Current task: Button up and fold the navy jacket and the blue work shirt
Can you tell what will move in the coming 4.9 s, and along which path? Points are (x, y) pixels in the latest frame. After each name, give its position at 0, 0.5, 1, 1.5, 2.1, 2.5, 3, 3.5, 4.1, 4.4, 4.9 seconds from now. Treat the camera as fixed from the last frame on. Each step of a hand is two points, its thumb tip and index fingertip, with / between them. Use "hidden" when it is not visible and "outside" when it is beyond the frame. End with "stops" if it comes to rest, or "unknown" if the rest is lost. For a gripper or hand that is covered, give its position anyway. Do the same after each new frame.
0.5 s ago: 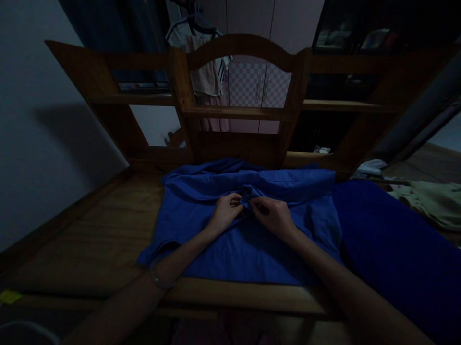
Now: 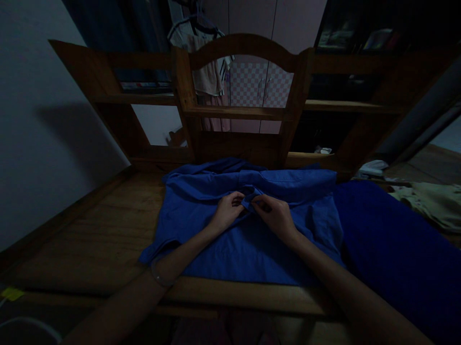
left hand: (248, 205)/(249, 201) (250, 202)/(251, 199) (248, 203)/(246, 198) (248, 207)/(247, 198) (250, 207)/(247, 197) (251, 204)/(249, 198) (249, 204)/(252, 198) (249, 202)/(251, 199) (249, 200)/(250, 199) (253, 203)/(250, 199) (253, 204)/(255, 188)

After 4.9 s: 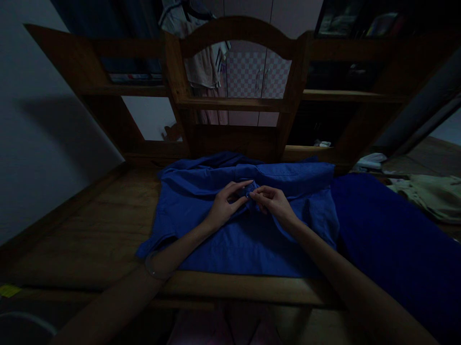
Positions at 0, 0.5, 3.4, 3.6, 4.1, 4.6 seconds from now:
blue work shirt with neon stripe: (244, 218) (244, 219) (222, 300) (222, 300) (231, 240) (229, 232)
left hand: (249, 198)/(251, 182) (249, 197)/(250, 189) (164, 338)/(182, 305) (211, 201)/(218, 188) (223, 179)/(228, 170) (221, 163)/(216, 169)
right hand: (253, 193)/(254, 197) (250, 196)/(251, 197) outside/(340, 340) (302, 235)/(282, 214) (252, 186)/(236, 186) (252, 174)/(252, 168)

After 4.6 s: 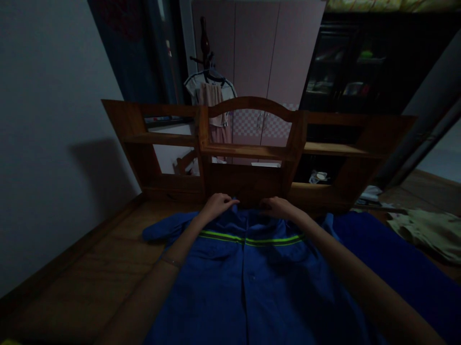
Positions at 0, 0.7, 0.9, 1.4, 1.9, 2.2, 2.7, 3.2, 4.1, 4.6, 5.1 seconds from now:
blue work shirt with neon stripe: (249, 278) (249, 291) (250, 293) (248, 300) (246, 294) (249, 287) (250, 280) (248, 278) (250, 288) (249, 290) (250, 298)
left hand: (236, 204)/(231, 208) (227, 218)/(219, 218) (226, 202)/(221, 202) (226, 196)/(224, 203) (222, 191)/(225, 195) (237, 202)/(240, 196) (237, 218)/(240, 217) (243, 229)/(247, 221) (169, 219)/(166, 219) unknown
right hand: (264, 213)/(263, 207) (276, 218)/(271, 211) (268, 223)/(263, 218) (250, 219)/(259, 216) (278, 188)/(273, 192) (264, 195)/(258, 192) (252, 218)/(244, 204) (258, 209)/(255, 207) (244, 226)/(242, 217) stops

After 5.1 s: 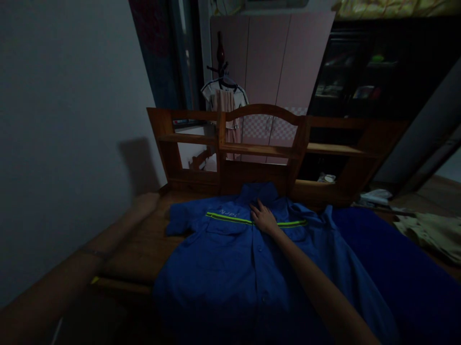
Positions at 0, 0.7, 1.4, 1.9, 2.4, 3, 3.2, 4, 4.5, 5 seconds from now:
right hand: (254, 212)/(252, 205) (309, 209)/(310, 199) (306, 211)/(299, 204) (355, 184)/(357, 184) unknown

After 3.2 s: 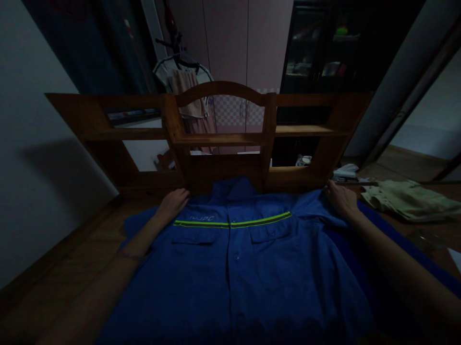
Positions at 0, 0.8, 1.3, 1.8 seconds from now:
left hand: (188, 199)/(190, 197) (207, 199)/(208, 201) (202, 187)/(203, 186) (229, 209)/(234, 200)
right hand: (326, 188)/(330, 186) (299, 224)/(300, 223) (305, 229)/(306, 212) (305, 228)/(308, 212)

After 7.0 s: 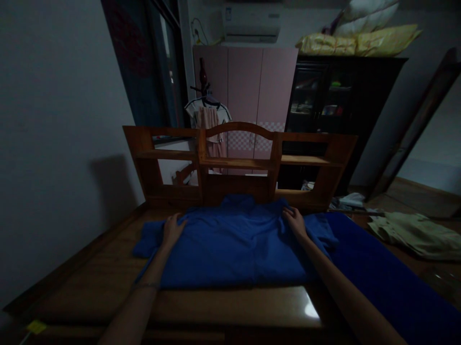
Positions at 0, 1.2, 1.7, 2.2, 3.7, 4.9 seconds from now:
left hand: (185, 221)/(182, 215) (234, 228)/(234, 216) (240, 235)/(242, 222) (240, 234)/(241, 222) (239, 231)/(239, 220) (236, 225)/(238, 220)
right hand: (284, 212)/(286, 206) (259, 227)/(257, 218) (257, 229)/(255, 220) (258, 228)/(252, 222) unknown

